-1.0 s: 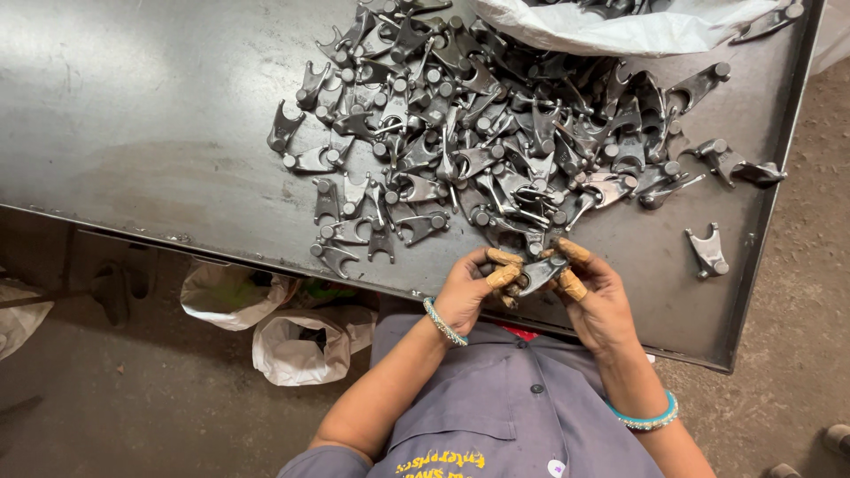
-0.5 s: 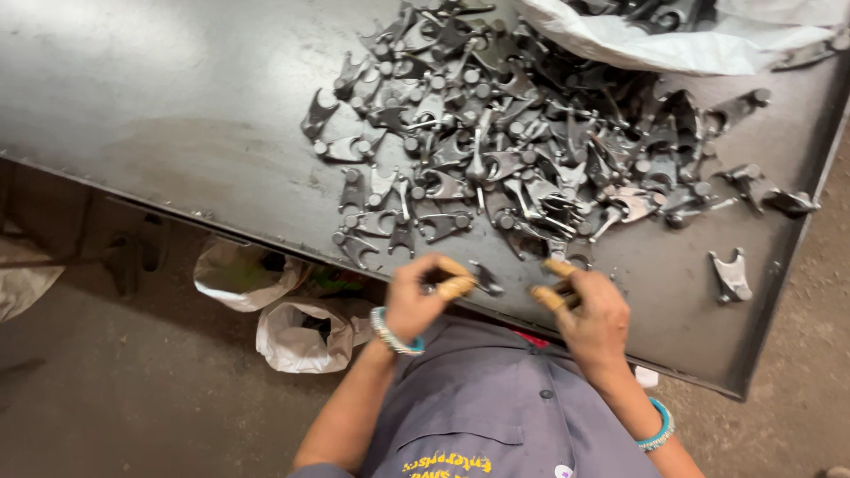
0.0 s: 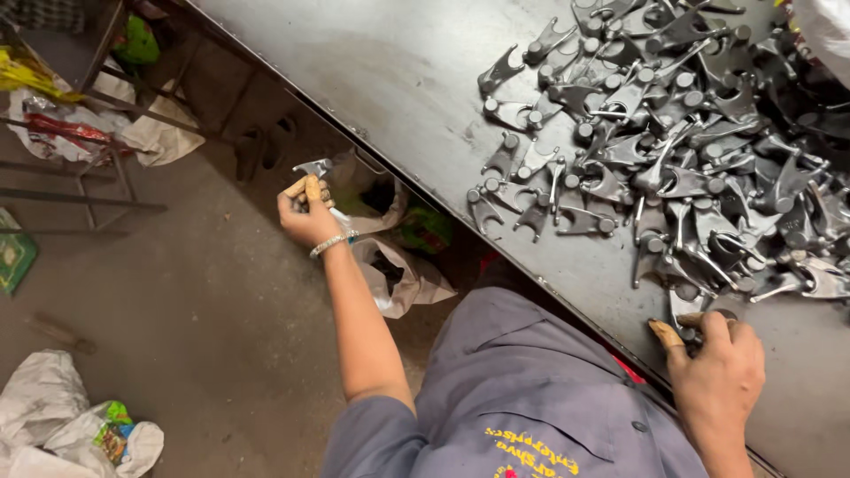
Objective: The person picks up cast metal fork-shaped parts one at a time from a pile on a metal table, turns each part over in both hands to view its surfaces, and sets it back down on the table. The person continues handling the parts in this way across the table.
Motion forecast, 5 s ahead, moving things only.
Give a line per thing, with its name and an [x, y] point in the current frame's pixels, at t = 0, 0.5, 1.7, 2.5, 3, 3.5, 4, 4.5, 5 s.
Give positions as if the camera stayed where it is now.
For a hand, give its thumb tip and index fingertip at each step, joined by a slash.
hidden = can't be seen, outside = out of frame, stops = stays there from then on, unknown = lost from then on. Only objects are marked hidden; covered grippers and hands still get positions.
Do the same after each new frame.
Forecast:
cast metal fork part: [688, 308] [680, 332] [617, 270] [608, 293] [611, 321] [586, 302] [590, 299] [605, 321] [572, 289]
cast metal fork part: hidden [720, 317] [718, 315] [708, 352] [629, 309] [591, 293] [593, 290] [607, 311] [580, 279]
cast metal fork part: hidden hidden hidden hidden hidden [697, 336] [714, 329] [711, 341] [594, 271]
left hand: [306, 166]/[302, 169] [400, 135]/[391, 128] [602, 242]/[623, 252] [621, 255]/[647, 260] [622, 262]/[650, 292] [615, 287]/[622, 258] [620, 285]/[625, 250] [636, 305]/[645, 291] [576, 224]/[616, 260]
right hand: [656, 327]/[688, 328] [661, 349]/[709, 350] [678, 311]/[736, 296] [742, 365]/[747, 335] [670, 316]/[687, 299] [716, 337]/[743, 328] [696, 334]/[732, 327] [746, 346]/[745, 322] [661, 293]/[672, 275]

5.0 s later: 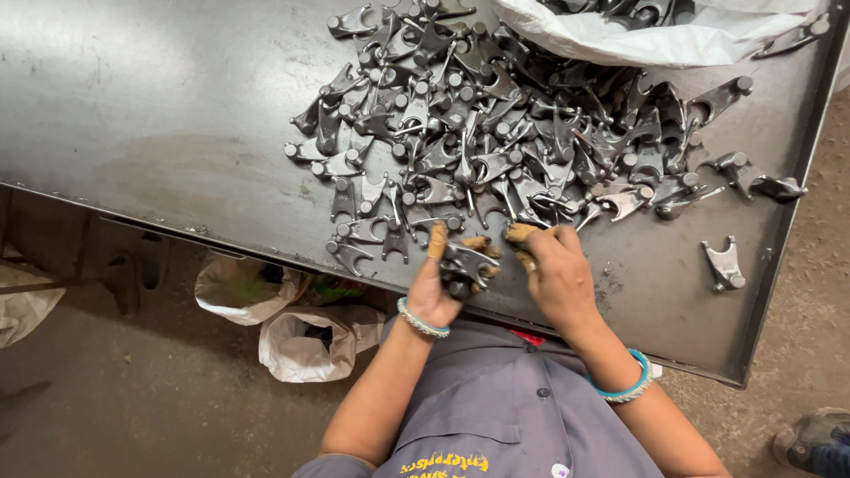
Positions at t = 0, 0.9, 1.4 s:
cast metal fork part: [458, 284] [470, 283] [513, 302]
cast metal fork part: [462, 272] [475, 270] [522, 290]
cast metal fork part: [469, 260] [481, 258] [525, 284]
cast metal fork part: [515, 236] [565, 268] [546, 271]
left hand: [435, 227]/[483, 243] [448, 226]/[497, 234] [506, 241]/[551, 249]
right hand: [524, 256]/[524, 237] [579, 272]/[584, 248] [586, 252]/[589, 232]

